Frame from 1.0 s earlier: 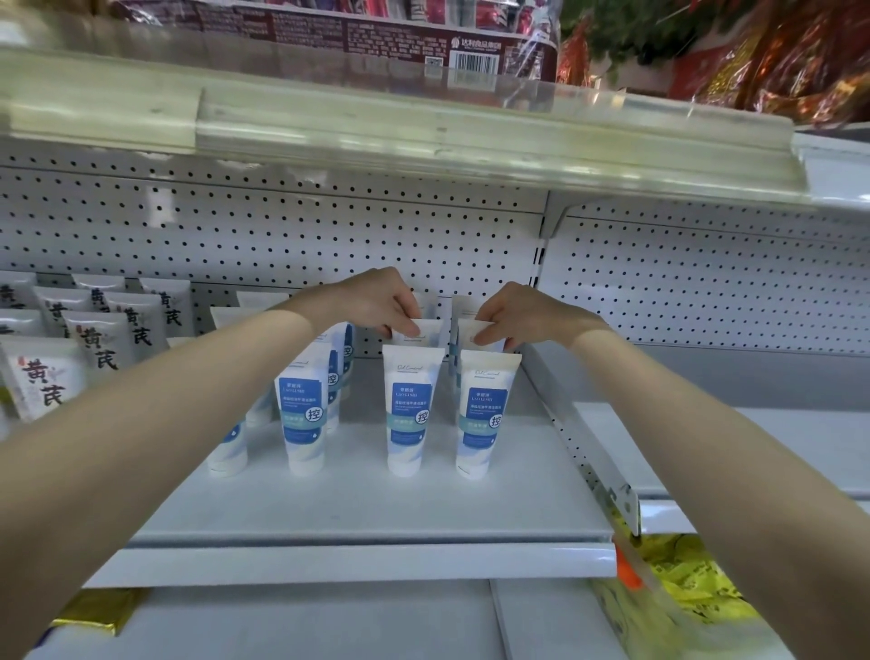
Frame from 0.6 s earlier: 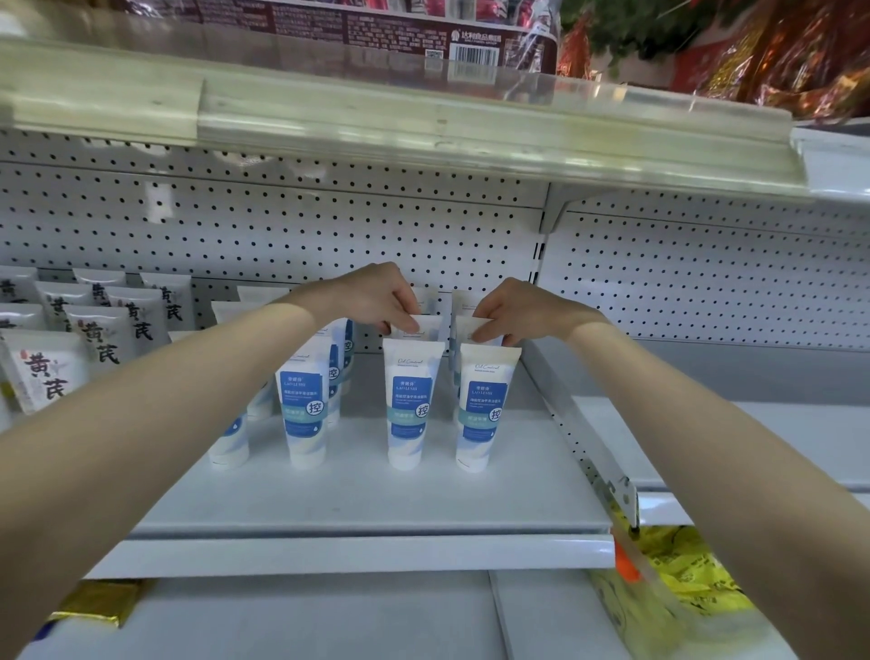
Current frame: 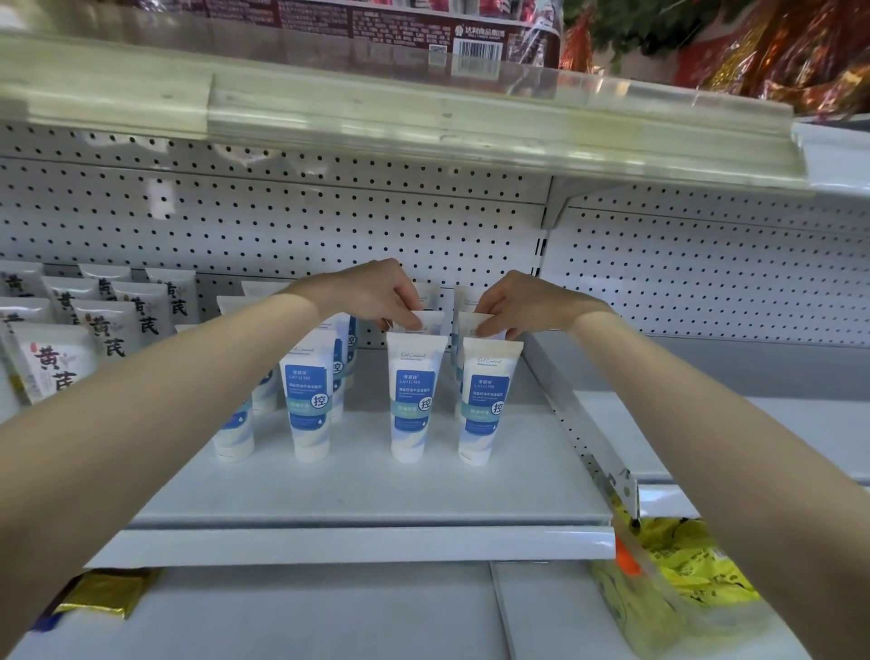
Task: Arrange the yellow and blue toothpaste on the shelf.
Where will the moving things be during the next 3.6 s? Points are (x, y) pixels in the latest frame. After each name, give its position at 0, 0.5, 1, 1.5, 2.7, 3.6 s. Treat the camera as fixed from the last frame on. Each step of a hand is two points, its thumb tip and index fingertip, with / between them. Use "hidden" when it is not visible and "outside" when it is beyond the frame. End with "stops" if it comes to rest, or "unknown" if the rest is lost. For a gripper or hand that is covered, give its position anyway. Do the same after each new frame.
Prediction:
left hand: (420, 323)/(420, 324) (422, 285)/(421, 281) (425, 288)/(426, 276) (423, 289)/(426, 283) (421, 297)/(425, 289) (426, 298)/(429, 292)
right hand: (476, 331)/(477, 329) (469, 285)/(468, 279) (467, 292)/(467, 276) (475, 294)/(472, 296) (474, 302)/(469, 301) (470, 302)/(468, 298)

